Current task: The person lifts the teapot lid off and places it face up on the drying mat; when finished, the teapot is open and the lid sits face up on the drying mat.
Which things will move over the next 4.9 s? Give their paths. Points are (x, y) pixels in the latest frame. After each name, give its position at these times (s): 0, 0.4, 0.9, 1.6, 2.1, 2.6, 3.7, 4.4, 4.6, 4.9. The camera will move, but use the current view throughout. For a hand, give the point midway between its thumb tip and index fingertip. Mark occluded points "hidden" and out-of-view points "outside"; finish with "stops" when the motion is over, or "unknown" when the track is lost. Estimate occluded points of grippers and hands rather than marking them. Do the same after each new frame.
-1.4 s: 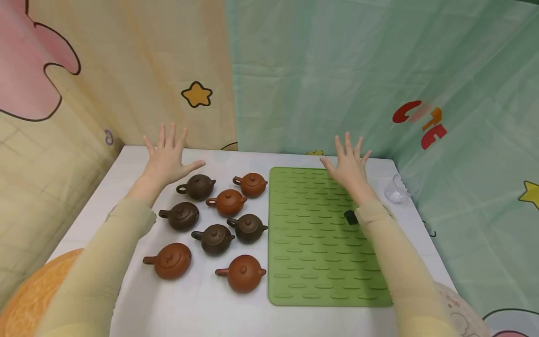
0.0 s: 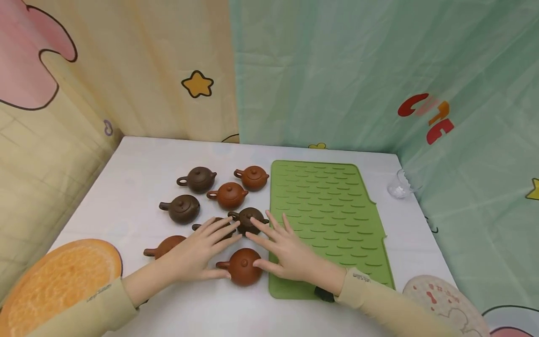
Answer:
red clay teapot lid: (245, 264) (244, 263) (244, 261) (289, 230) (296, 238) (297, 232) (290, 230) stops
left hand: (233, 257) (230, 265) (231, 262) (231, 261) (230, 261) (230, 261) (231, 224) (235, 211) stops
right hand: (246, 250) (241, 264) (240, 264) (289, 227) (296, 234) (299, 231) (294, 211) (246, 211) (244, 215) (244, 216)

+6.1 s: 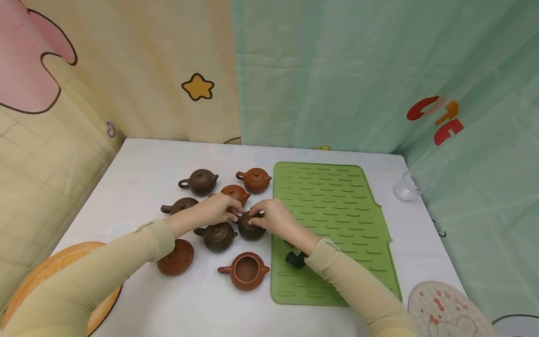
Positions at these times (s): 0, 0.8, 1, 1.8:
dark brown teapot lid: (251, 220) (302, 186) (304, 185) (305, 193)
right hand: (246, 220) (302, 182) (309, 179) (310, 187)

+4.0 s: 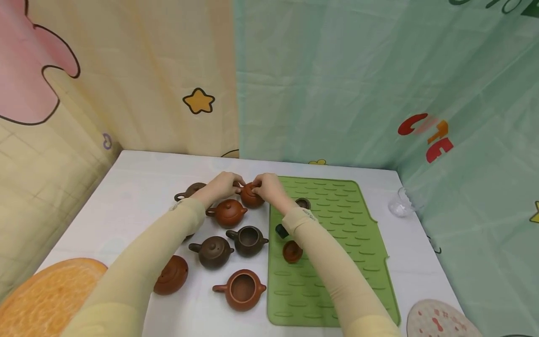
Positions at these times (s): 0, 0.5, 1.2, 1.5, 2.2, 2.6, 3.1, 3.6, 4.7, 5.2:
small red clay teapot lid: (253, 189) (257, 180) (309, 211) (313, 220) (315, 227) stops
left hand: (240, 189) (241, 189) (240, 188) (240, 188) (240, 188) (240, 188) (235, 183) (220, 195) (215, 207) (215, 206)
right hand: (250, 189) (258, 181) (311, 206) (315, 214) (315, 222) (316, 221) (318, 218) (276, 198) (223, 206) (224, 204)

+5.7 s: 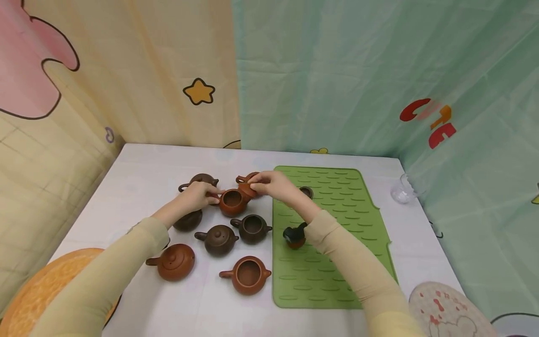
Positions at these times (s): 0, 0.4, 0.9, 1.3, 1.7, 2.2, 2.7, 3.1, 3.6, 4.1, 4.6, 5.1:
red clay teapot lid: (247, 190) (294, 206) (322, 232) (323, 246) (325, 261) (325, 267) (329, 269) stops
left hand: (219, 197) (219, 198) (218, 196) (219, 196) (218, 196) (218, 196) (218, 196) (216, 188) (198, 210) (204, 233) stops
right hand: (248, 186) (295, 201) (319, 228) (319, 239) (319, 254) (320, 260) (321, 253) (316, 244) (275, 221) (237, 227) (217, 233) (212, 237)

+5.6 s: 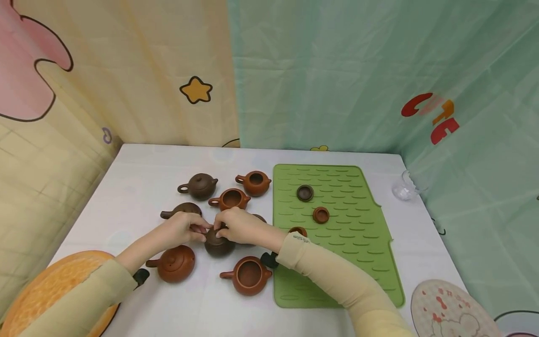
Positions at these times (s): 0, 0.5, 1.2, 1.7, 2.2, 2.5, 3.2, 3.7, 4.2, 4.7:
dark brown teapot lid: (218, 236) (255, 204) (339, 178) (340, 186) (336, 189) stops
left hand: (204, 237) (206, 236) (206, 236) (206, 236) (206, 237) (206, 236) (196, 199) (182, 176) (186, 182) (185, 184)
right hand: (212, 234) (256, 202) (345, 170) (344, 179) (342, 184) (344, 184) (319, 170) (236, 164) (198, 172) (193, 180)

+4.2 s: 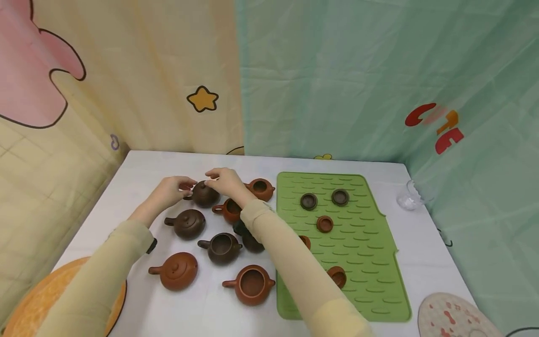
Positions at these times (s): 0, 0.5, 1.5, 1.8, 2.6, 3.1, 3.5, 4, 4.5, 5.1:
dark brown teapot lid: (205, 189) (204, 189) (253, 177) (313, 187) (362, 211) (360, 214) stops
left hand: (191, 188) (189, 190) (189, 191) (188, 191) (188, 190) (188, 190) (188, 190) (187, 188) (176, 201) (174, 213)
right hand: (202, 178) (197, 186) (257, 173) (314, 184) (363, 202) (361, 206) (361, 208) (365, 207) (321, 191) (211, 200)

